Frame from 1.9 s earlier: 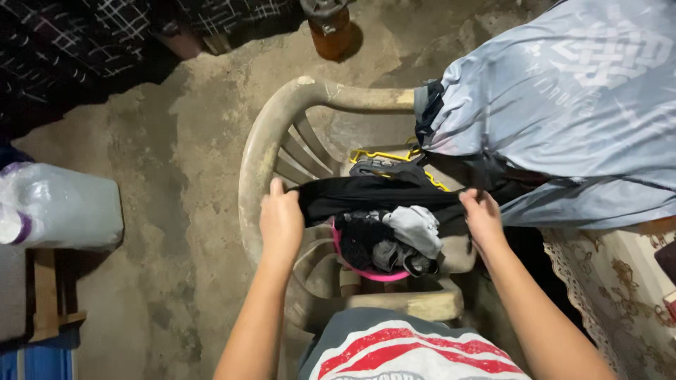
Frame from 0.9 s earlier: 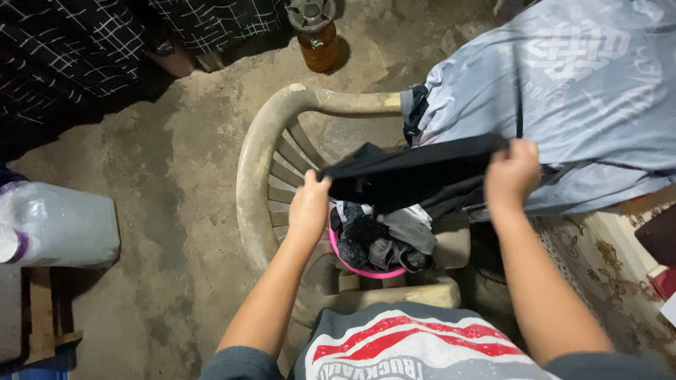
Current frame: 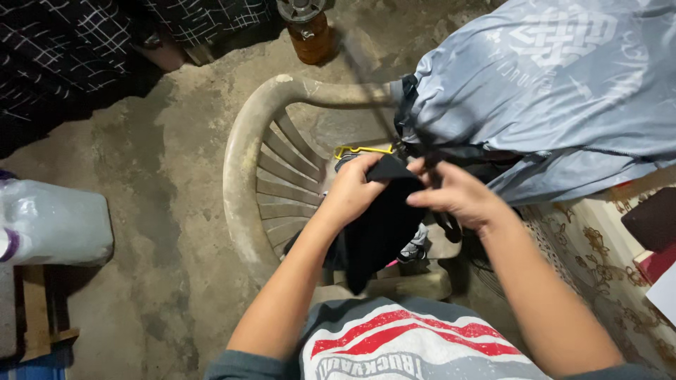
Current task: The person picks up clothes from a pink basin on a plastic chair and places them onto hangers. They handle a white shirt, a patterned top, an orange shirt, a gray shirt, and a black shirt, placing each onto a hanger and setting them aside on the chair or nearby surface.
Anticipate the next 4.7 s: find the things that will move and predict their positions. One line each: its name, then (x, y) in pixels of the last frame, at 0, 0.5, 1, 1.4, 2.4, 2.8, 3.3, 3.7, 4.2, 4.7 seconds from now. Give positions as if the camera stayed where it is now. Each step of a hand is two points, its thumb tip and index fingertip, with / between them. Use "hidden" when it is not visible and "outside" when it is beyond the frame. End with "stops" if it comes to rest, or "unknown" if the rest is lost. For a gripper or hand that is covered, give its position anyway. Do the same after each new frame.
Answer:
black underwear: (375, 222) (400, 177) (407, 194) (403, 198) (368, 211) (360, 207) (354, 202) (383, 174) (371, 168) (403, 146)
black plastic hanger: (412, 142) (468, 90) (490, 129) (472, 152) (420, 186) (431, 146) (415, 128) (395, 132) (392, 115) (411, 89)
left hand: (388, 180)/(386, 163) (338, 198)/(342, 194) (328, 193)/(331, 193) (328, 188)/(336, 186) (368, 189)/(370, 186) (371, 175)/(372, 170) (345, 166)/(343, 160) (311, 165)/(314, 156) (313, 147)/(315, 140) (327, 123)/(333, 116)
right hand: (412, 200)/(408, 183) (478, 154)/(477, 141) (489, 178)/(493, 168) (465, 186)/(472, 179) (458, 198)/(457, 195) (446, 191)/(455, 187) (414, 188)/(412, 172) (477, 162)/(461, 143) (498, 180)/(479, 155) (489, 134)/(487, 123)

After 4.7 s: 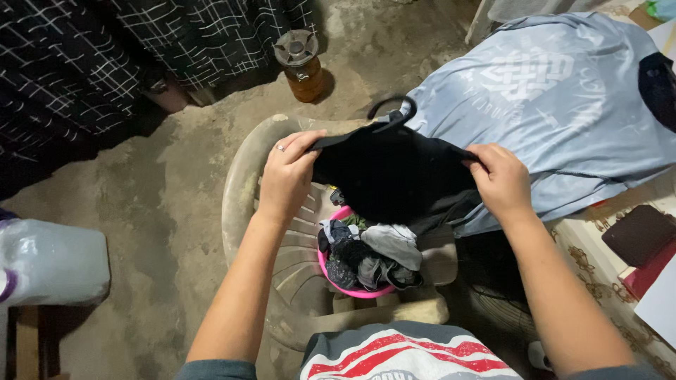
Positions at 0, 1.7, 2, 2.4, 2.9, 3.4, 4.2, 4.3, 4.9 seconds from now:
black underwear: (391, 174) (586, 121) (551, 123) stops
black plastic hanger: (393, 125) (624, 107) hidden hidden hidden hidden hidden hidden hidden
green underwear with black waistband: hidden (353, 218) (353, 218) (353, 218) (353, 218) (353, 218) (343, 251) (352, 253) (375, 246)
light gray garment with black trim: (392, 246) (392, 246) (392, 246) (386, 234) (391, 232) (384, 225) (379, 220) stops
dark speckled garment: (346, 264) (346, 264) (346, 264) (346, 264) (359, 254) (372, 262) (358, 233) stops
left hand: (317, 158)/(322, 151) (333, 232)/(326, 213) (332, 266)/(324, 253) (352, 281)/(346, 272) (352, 278)/(354, 280) (345, 263)/(336, 253) (375, 271)/(375, 260) (377, 277)/(380, 266) (371, 267)/(375, 246)
right hand: (470, 162)/(467, 152) (671, 157)/outside (604, 190)/(623, 182) (398, 269)/(399, 251) (406, 234)/(403, 233) (404, 239)/(404, 222) (379, 260)/(377, 233) (377, 264)/(370, 249) (392, 251)/(382, 241)

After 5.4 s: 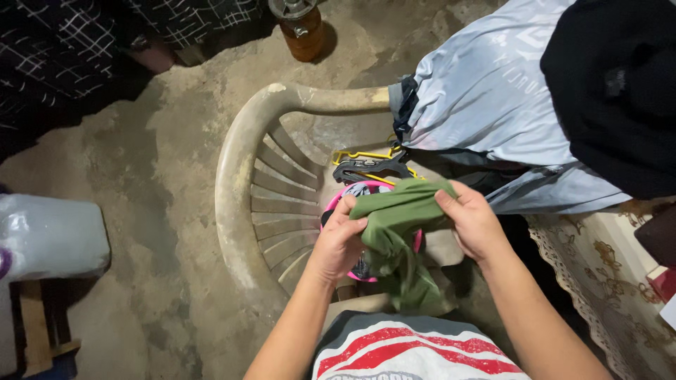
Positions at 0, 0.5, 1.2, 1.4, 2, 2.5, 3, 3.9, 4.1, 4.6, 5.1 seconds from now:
green underwear with black waistband: (401, 227) (452, 194) (351, 221) (357, 211) (377, 225) (374, 224) (372, 222) (349, 236) (352, 218) (343, 218) (359, 202)
black plastic hanger: (378, 169) (378, 169) (378, 169) (378, 169) (378, 169) (381, 169) (383, 163) (398, 178) (408, 170) (447, 188) (375, 166)
left hand: (361, 223)/(357, 211) (334, 243)/(338, 221) (399, 236)/(402, 220) (349, 222)/(338, 197) (359, 207)/(353, 219) (347, 205)/(349, 211) (344, 206)/(351, 203) (367, 199)/(368, 187) (367, 191)/(375, 176) (378, 202)/(384, 184) (322, 192)/(329, 177)
right hand: (438, 192)/(424, 185) (535, 132)/(518, 135) (388, 231)/(386, 220) (374, 221)/(368, 211) (398, 186)/(405, 175) (411, 188)/(415, 179) (425, 189)/(424, 182) (437, 189)/(439, 187) (435, 176)/(439, 169) (373, 214)/(374, 197) (461, 176)/(456, 170)

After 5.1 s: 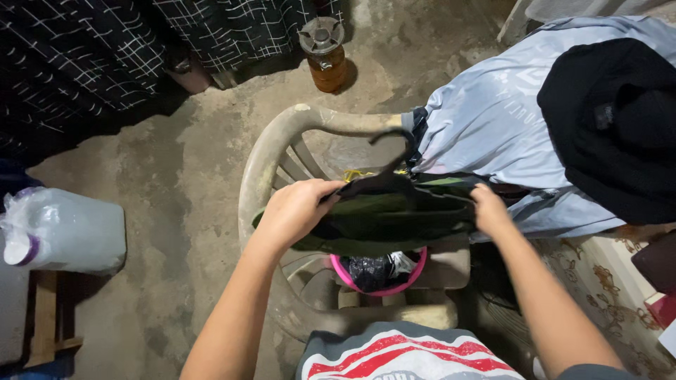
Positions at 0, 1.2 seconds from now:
green underwear with black waistband: (370, 220) (406, 216)
black plastic hanger: (389, 182) (431, 171)
left hand: (336, 200)/(344, 187) (417, 184)/(416, 171)
right hand: (473, 202)/(467, 196) (468, 191)/(456, 174)

